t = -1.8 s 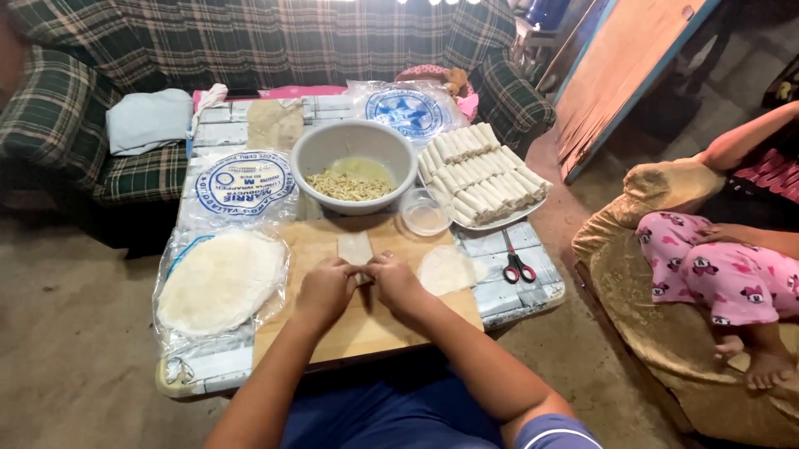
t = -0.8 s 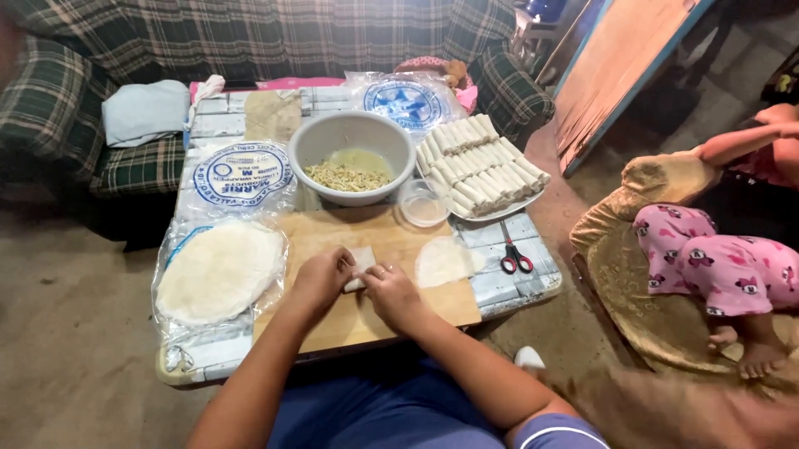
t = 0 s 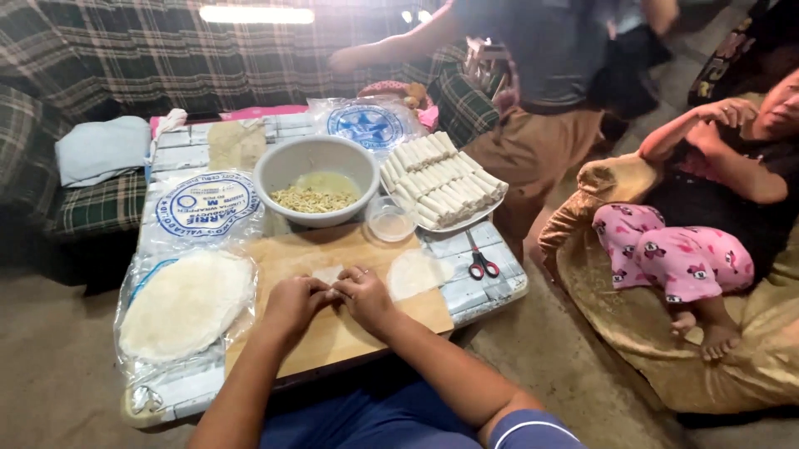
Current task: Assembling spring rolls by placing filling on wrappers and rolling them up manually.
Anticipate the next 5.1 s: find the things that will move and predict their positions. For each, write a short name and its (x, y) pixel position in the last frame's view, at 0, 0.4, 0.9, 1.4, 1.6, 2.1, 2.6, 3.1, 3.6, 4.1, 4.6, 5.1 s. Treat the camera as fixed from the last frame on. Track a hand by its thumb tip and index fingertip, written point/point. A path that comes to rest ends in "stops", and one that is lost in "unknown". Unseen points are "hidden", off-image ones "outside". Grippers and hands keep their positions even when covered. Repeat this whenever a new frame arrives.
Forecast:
left hand: (335, 295)/(332, 292) (331, 290)/(332, 288) (336, 295)/(334, 289) (340, 301)/(335, 290) (341, 302)/(335, 291) (335, 301)/(333, 291) (332, 297)/(333, 290) (328, 285)/(328, 282) (335, 295)/(332, 277) (333, 283)/(331, 279) (332, 278)/(319, 276) (327, 276)/(323, 267)
right hand: (331, 290)/(334, 290) (330, 293)/(332, 289) (335, 291)/(335, 286) (365, 231)/(379, 215) (349, 273)/(342, 254) (324, 264)/(310, 240) (341, 299)/(339, 283) (324, 292)/(325, 288) (332, 281)/(332, 277) (344, 282)/(340, 275) (335, 280)/(339, 275) (331, 274)/(335, 276)

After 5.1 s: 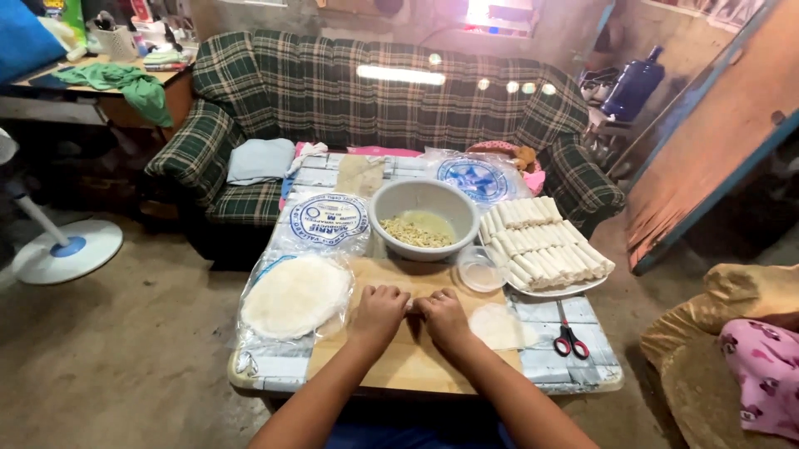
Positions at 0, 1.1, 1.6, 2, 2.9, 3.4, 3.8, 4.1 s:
right hand: (413, 308)/(417, 310) (417, 303)/(414, 294) (410, 304)/(411, 285) (424, 290)/(425, 271) (740, 15)/(698, 9) (621, 129)/(596, 115) (417, 307)/(416, 300) (414, 305)/(411, 292)

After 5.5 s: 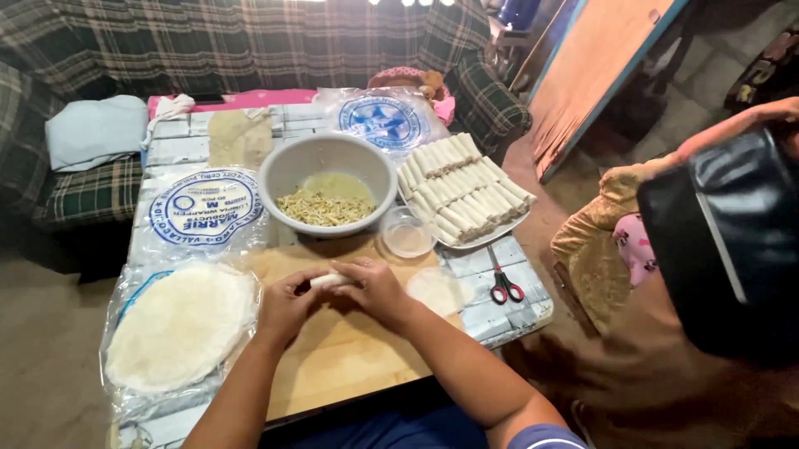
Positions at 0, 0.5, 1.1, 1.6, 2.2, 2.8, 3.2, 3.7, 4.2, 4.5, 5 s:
white spring roll: (330, 282) (438, 184) stops
thin round wrapper: (181, 328) (181, 328) (181, 328) (181, 328) (181, 328) (181, 328) (181, 328) (181, 328) (181, 328) (188, 297) (191, 299)
left hand: (329, 284)/(323, 270) (310, 271)/(315, 262) (324, 280)/(328, 273) (328, 275)/(332, 270) (306, 277)/(304, 274) (223, 313)/(210, 316) (233, 310)/(211, 306) (233, 307)/(217, 301) (228, 306)/(220, 300) (235, 310)/(220, 301) (216, 300)/(214, 301)
right hand: (334, 290)/(330, 265) (433, 179)/(432, 182) (441, 193)/(440, 195) (438, 204)/(443, 209) (422, 288)/(427, 292) (420, 293)/(424, 295) (330, 317)/(309, 300) (254, 310)/(247, 302) stops

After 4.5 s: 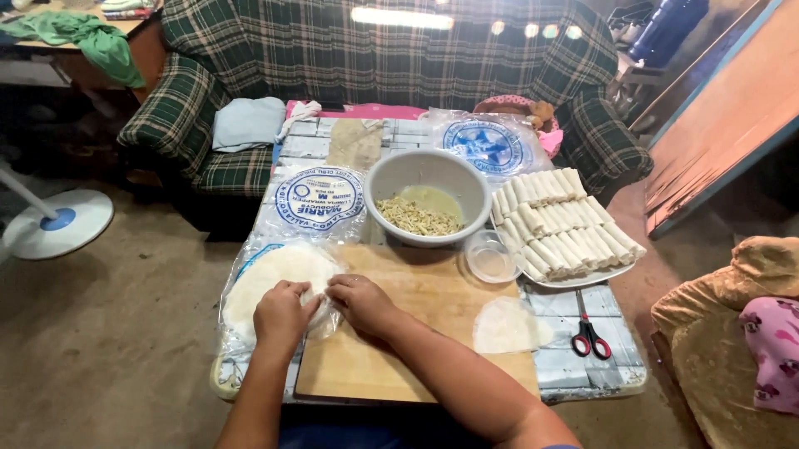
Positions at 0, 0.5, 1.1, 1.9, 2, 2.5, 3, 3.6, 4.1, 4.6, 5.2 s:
thin round wrapper: (285, 277) (287, 279) (293, 282) (287, 284) (290, 285) (298, 286) (276, 288) (243, 304) (178, 330) (156, 274) (400, 302)
left hand: (318, 298)/(308, 287) (306, 285)/(304, 285) (275, 280)/(279, 278) (317, 268)/(311, 264) (313, 266)/(311, 266) (293, 267)/(285, 259) (270, 291)/(256, 285) (223, 299)/(230, 299) (147, 333)/(160, 325) (209, 304)/(206, 292) (383, 305)/(362, 275)
right hand: (330, 303)/(332, 297) (330, 303)/(329, 294) (333, 301)/(327, 287) (333, 293)/(323, 283) (333, 293)/(325, 285) (318, 295)/(319, 255) (312, 300)/(313, 280) (314, 300)/(304, 288) (315, 300)/(305, 288) (351, 269)/(329, 265) (405, 276)/(401, 273)

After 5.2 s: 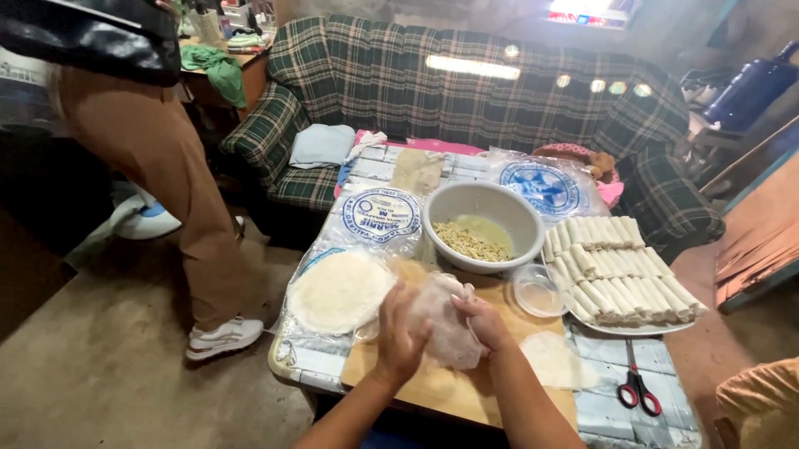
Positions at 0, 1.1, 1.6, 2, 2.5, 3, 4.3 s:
thin round wrapper: (447, 322) (442, 343) (463, 320) (452, 324) (442, 327) stops
left hand: (430, 322)/(414, 291) (414, 332)/(430, 304) (431, 322)/(433, 287) (425, 325)/(428, 295) (438, 344)/(443, 317) (449, 354)/(447, 329) (447, 352)/(448, 328)
right hand: (451, 300)/(447, 298) (457, 308)/(457, 283) (514, 283)/(516, 264) (479, 335)/(481, 325) (526, 337)/(530, 334) (539, 357)/(545, 361) (533, 346)/(537, 351)

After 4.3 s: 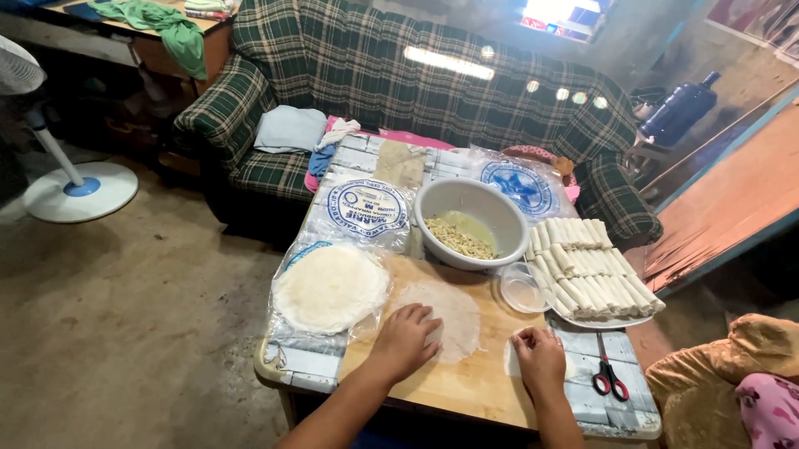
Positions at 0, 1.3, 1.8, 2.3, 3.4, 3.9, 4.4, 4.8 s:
small cut wrapper piece: (518, 357) (527, 349) (537, 350) (544, 349) (609, 344) (538, 350) (495, 342) (450, 332)
small cut wrapper piece: hidden hidden hidden hidden (627, 347) (574, 355) (552, 350) (559, 354)
left hand: (439, 344)/(440, 321) (435, 343)/(438, 322) (434, 343)/(437, 323) (429, 342)/(432, 322) (517, 355)/(513, 325) (508, 346)/(502, 344) (481, 343)/(474, 335) (437, 323)/(436, 323)
right hand: (515, 337)/(518, 341) (537, 342)/(535, 346) (548, 356)/(533, 348) (555, 350)/(561, 329) (628, 356)/(624, 353) (571, 343)/(572, 331) (536, 350)/(538, 349) (554, 346)/(570, 332)

